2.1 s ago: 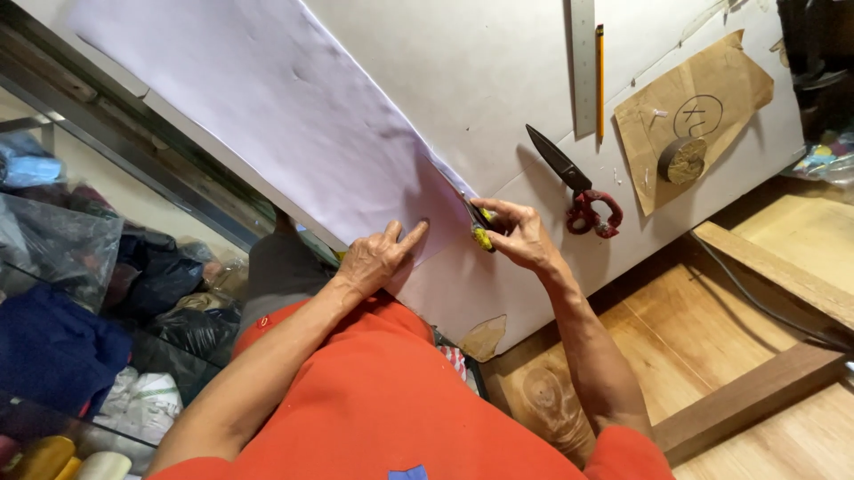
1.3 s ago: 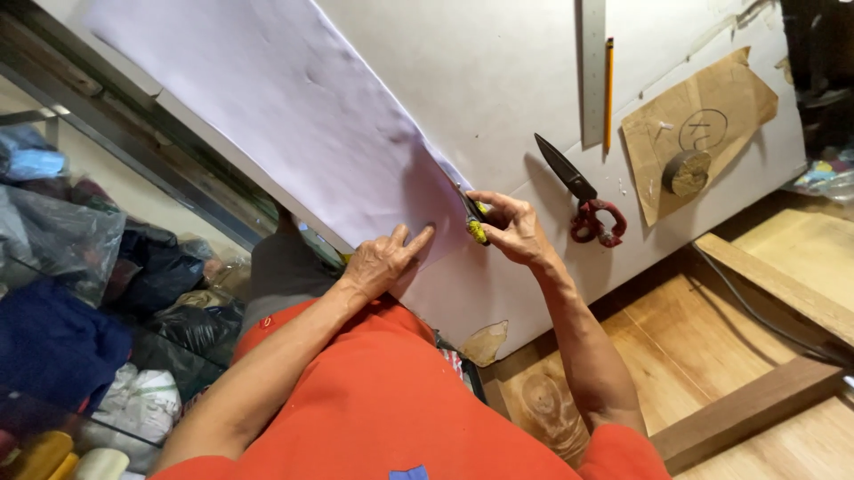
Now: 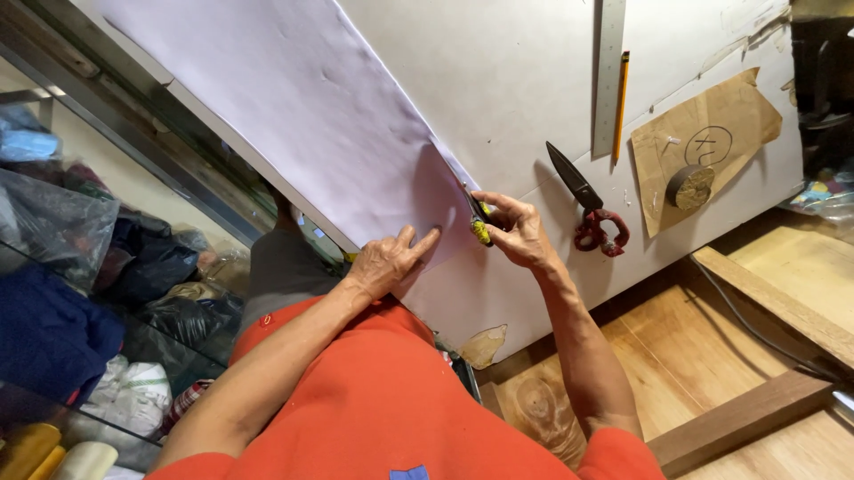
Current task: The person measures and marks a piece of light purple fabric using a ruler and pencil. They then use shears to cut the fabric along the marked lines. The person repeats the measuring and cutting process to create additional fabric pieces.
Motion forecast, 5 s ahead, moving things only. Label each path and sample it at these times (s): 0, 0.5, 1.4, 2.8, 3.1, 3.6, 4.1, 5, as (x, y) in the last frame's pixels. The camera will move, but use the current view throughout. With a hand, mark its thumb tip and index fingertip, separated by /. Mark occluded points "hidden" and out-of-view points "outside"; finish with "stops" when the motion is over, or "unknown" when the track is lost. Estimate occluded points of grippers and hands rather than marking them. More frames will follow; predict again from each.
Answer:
yellow-and-black handled shears: (472, 204) (468, 195) (459, 185) (440, 157) (433, 148) (425, 137) (417, 129) (409, 113)
right hand: (476, 227)/(472, 195) (470, 218)/(467, 186) (463, 211)/(459, 178) (448, 185)/(442, 153) (441, 175)/(434, 142) (432, 166)/(427, 134) (426, 159)/(419, 124) (414, 139)/(408, 108)

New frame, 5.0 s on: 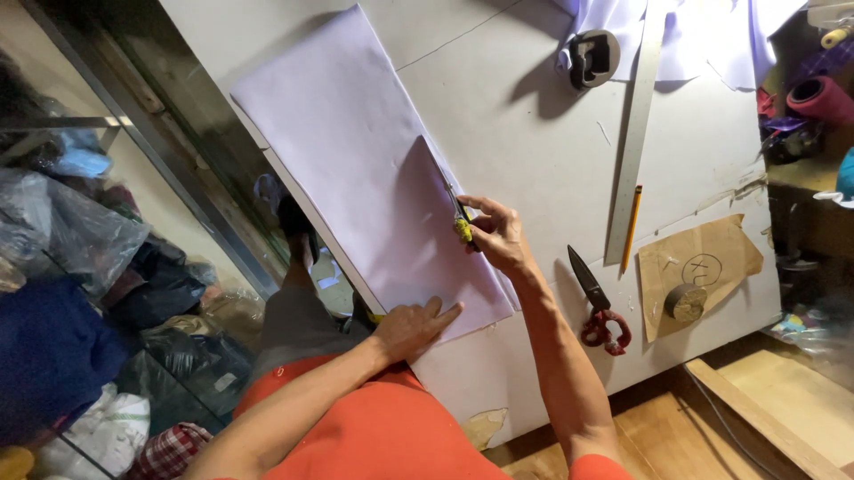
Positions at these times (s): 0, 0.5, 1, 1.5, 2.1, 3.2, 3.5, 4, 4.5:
yellow-and-black handled shears: (458, 207) (452, 194) (445, 183) (438, 171) (434, 162) (427, 156) (421, 147) (416, 142) (412, 136)
left hand: (437, 336)/(463, 307) (436, 337)/(466, 303) (436, 338)/(465, 305) (435, 336)/(462, 306) (432, 334)/(461, 306) (425, 325)/(459, 305) stops
right hand: (460, 229)/(457, 202) (457, 218)/(452, 191) (451, 207)/(447, 180) (445, 196)/(439, 168) (444, 185)/(432, 157) (436, 181)/(428, 152) (428, 172)/(419, 144) (424, 163)/(415, 137) (424, 158)/(412, 130)

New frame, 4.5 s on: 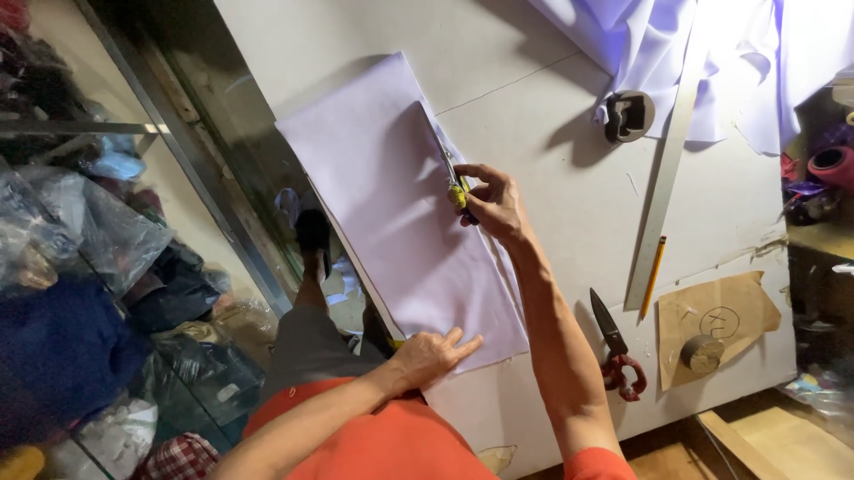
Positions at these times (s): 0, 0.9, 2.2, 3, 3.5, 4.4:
yellow-and-black handled shears: (452, 176) (448, 164) (436, 143) (433, 132) (430, 125) (574, 221)
yellow measuring tape: hidden hidden (305, 125) (305, 121) (304, 123) (242, 203)
left hand: (448, 354)/(481, 338) (413, 208)/(413, 187) (391, 85)/(393, 52) (393, 84)/(392, 52) (394, 85)/(392, 55) (228, 200)/(247, 179)
right hand: (462, 198)/(452, 170) (457, 186)/(448, 158) (439, 166)/(438, 138) (435, 154)/(434, 128) (433, 147)/(430, 119) (502, 218)/(510, 210)

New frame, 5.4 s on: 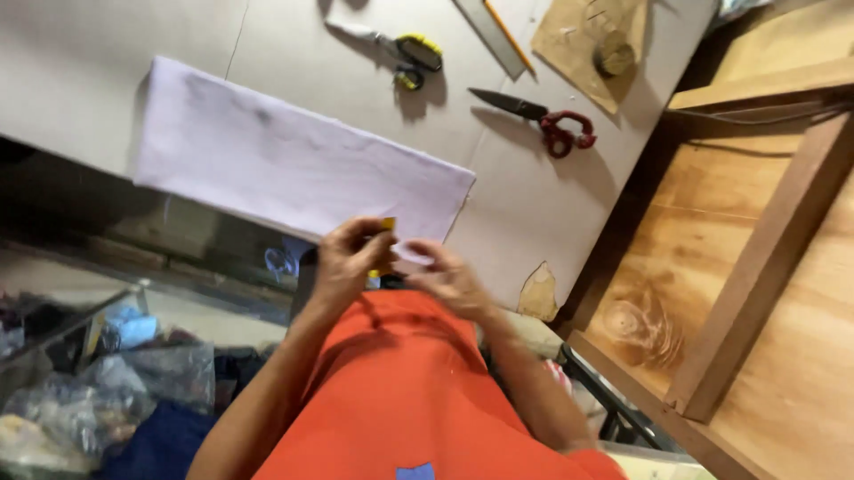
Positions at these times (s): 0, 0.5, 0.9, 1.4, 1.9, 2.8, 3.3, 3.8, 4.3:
yellow pencil: (507, 36) (507, 36) (507, 36) (515, 37) (440, 198) (436, 194) (454, 203) (474, 212) (466, 214)
yellow measuring tape: (386, 231) (420, 182) (427, 170) (430, 175) (433, 179) stops
left hand: (387, 235)/(385, 228) (419, 205)/(422, 206) (423, 186)/(425, 187) (423, 189)/(425, 202) (427, 195)/(427, 202) (415, 230)/(424, 201) stops
right hand: (414, 279)/(412, 250) (460, 184)/(460, 184) (514, 62)/(520, 39) (537, 58)/(529, 49) (453, 199)/(439, 175) (453, 200)/(436, 172) (458, 189)/(447, 167) (443, 204)/(446, 201) (441, 205)/(444, 204)

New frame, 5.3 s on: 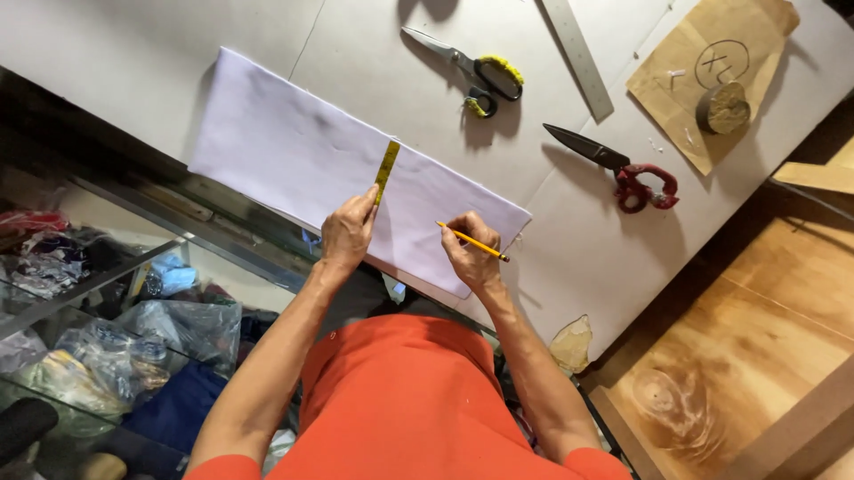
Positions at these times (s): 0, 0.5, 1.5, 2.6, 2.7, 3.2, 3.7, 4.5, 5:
yellow pencil: (472, 241) (451, 231) (413, 204) (326, 170) (310, 160) (238, 105) stops
yellow measuring tape: (386, 169) (384, 168) (388, 163) (241, 88) (231, 84) (211, 69) (213, 69) (227, 74) (227, 74)
left hand: (374, 208)/(379, 185) (369, 205)/(378, 184) (368, 208)/(378, 182) (233, 133)/(238, 110) (222, 128)/(227, 104) (202, 118)/(205, 90) (199, 117)/(205, 90) (208, 124)/(219, 99) (209, 124)/(218, 99)
right hand: (446, 229)/(449, 227) (422, 217)/(425, 215) (389, 190)/(390, 188) (299, 148)/(290, 139) (283, 138)/(274, 127) (215, 85)/(207, 69) (216, 85)/(212, 70) (216, 97)/(214, 90) (214, 95)/(214, 92)

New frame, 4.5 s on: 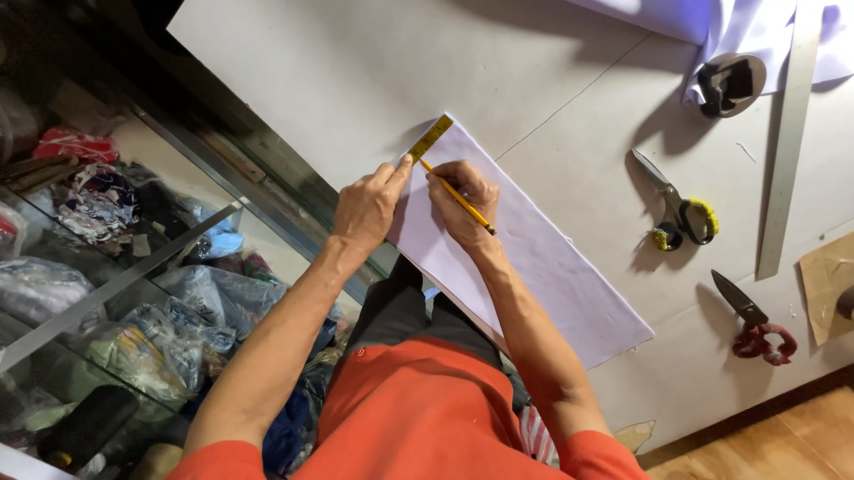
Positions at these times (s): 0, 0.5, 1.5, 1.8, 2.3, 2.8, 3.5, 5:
yellow pencil: (458, 197) (455, 197) (423, 229) (405, 218) (402, 208) (403, 206) (450, 227) (504, 332)
yellow measuring tape: (428, 139) (428, 138) (393, 176) (393, 185) (396, 176) (396, 174) (402, 173) (440, 223)
left hand: (392, 183)/(410, 159) (392, 182)/(409, 158) (360, 219)/(378, 193) (357, 225)/(378, 198) (362, 218)/(378, 196) (363, 216)/(380, 194) (364, 217)/(383, 189) (415, 271)/(428, 248)
right hand: (429, 177)/(432, 172) (431, 177)/(433, 175) (437, 213)/(418, 184) (421, 205)/(405, 172) (420, 199)/(409, 162) (422, 201)/(409, 160) (424, 205)/(414, 210) (495, 314)/(486, 316)

